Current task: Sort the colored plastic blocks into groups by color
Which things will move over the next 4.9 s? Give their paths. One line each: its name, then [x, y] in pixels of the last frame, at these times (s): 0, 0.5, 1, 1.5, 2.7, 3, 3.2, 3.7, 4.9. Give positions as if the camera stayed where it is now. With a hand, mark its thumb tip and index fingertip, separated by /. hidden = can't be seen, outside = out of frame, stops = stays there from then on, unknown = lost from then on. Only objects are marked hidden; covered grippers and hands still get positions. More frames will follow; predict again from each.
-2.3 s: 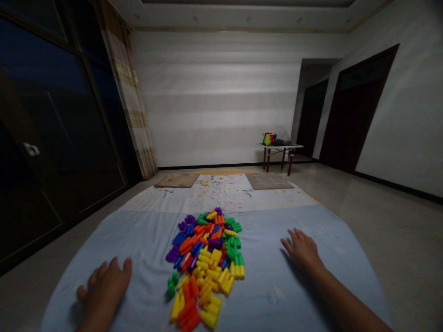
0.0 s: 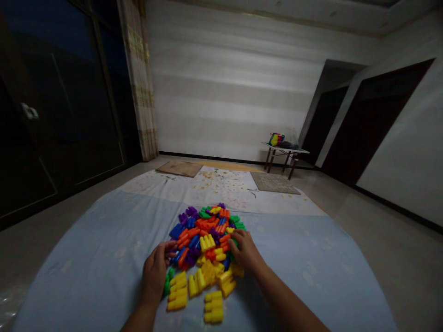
left hand: [165, 246]/[175, 245] [164, 244]/[174, 242] [200, 249]/[206, 249] [163, 232]/[170, 231] [166, 239]/[172, 241] stops
right hand: [230, 242]/[227, 236] [243, 244]/[240, 241] [245, 247]/[241, 245] [208, 269]/[201, 265] [266, 256]/[261, 252] [251, 235]/[248, 226] [230, 223]/[233, 214] [209, 225]/[210, 217] [221, 207]/[218, 206]

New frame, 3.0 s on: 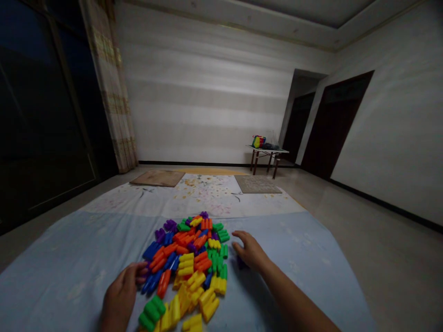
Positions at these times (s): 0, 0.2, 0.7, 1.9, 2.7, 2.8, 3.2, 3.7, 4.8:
purple plastic block: [241, 263] [241, 263] [241, 263] hidden [237, 264] [237, 265] [242, 243] [236, 223] [236, 222]
right hand: [234, 244]/[231, 235] [212, 234]/[216, 223] [189, 240]/[191, 231] [202, 218]/[200, 217] [238, 276]/[234, 252] [243, 277]/[234, 256] [248, 249]/[242, 242] [238, 226]/[238, 219] [209, 274]/[205, 266]

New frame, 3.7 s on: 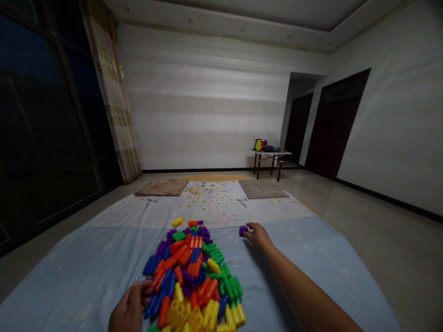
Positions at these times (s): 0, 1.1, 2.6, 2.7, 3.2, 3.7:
right hand: [246, 234]/[245, 227] [220, 290]/[215, 280] [240, 285]/[236, 285] [240, 285]/[236, 287] [240, 288]/[237, 290] [249, 309]/[238, 283]

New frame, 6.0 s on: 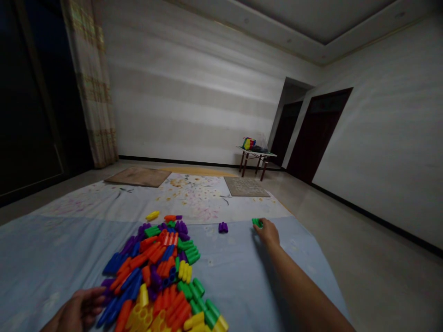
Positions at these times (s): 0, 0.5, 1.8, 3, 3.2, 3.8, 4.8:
yellow plastic block: [220, 326] [220, 326] [226, 300] [208, 313] [220, 290] [231, 279] [268, 252]
small green plastic block: [211, 311] [211, 311] [221, 286] [194, 306] [184, 299] [184, 297] [186, 303]
right hand: [256, 226]/[258, 222] [254, 229]/[257, 225] [223, 314]/[221, 282] outside/[202, 297] [220, 306]/[216, 277] [236, 287]/[235, 267] [269, 255]/[274, 248]

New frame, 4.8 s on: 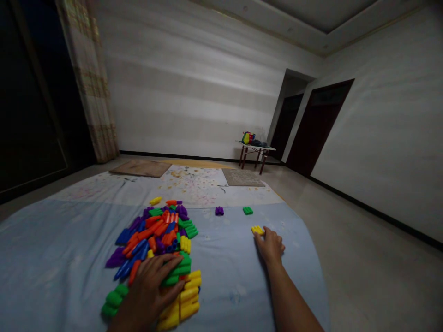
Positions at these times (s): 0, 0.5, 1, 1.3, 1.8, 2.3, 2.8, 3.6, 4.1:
small green plastic block: [184, 263] [186, 264] [195, 269] [207, 251] [225, 244] [246, 216] [255, 210] [250, 212] [250, 212]
small green plastic block: hidden [177, 278] [184, 280] [181, 276] [182, 272] [182, 272] [181, 273] [183, 272] [191, 271]
right hand: [258, 233]/[264, 228] [208, 268]/[204, 247] [204, 274]/[199, 260] [216, 259]/[212, 247] [229, 251]/[227, 239] [247, 222]/[249, 220] [257, 212]/[258, 212] [207, 252]/[203, 241] [196, 279]/[190, 264]

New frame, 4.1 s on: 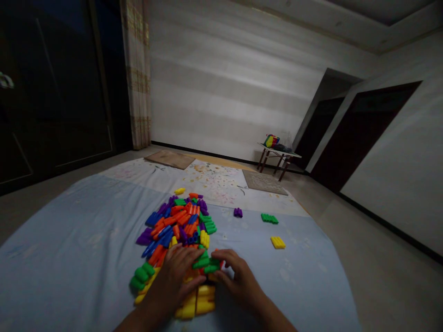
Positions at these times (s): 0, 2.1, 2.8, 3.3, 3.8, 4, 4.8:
small green plastic block: [212, 266] [258, 215] stops
small green plastic block: [201, 262] [198, 254] [207, 260] [247, 243] [267, 218] [263, 214] [261, 214]
left hand: [202, 279]/[205, 253] [194, 272]/[199, 253] [199, 273]/[203, 250] [198, 272]/[201, 257] [193, 274]/[202, 265] [194, 278]/[201, 263] [197, 270]/[200, 259]
right hand: [216, 275]/[211, 258] [259, 217]/[260, 217] [211, 270]/[207, 253] [248, 249]/[248, 244] [264, 223]/[265, 219] [263, 216]/[264, 214] [226, 256]/[224, 250]

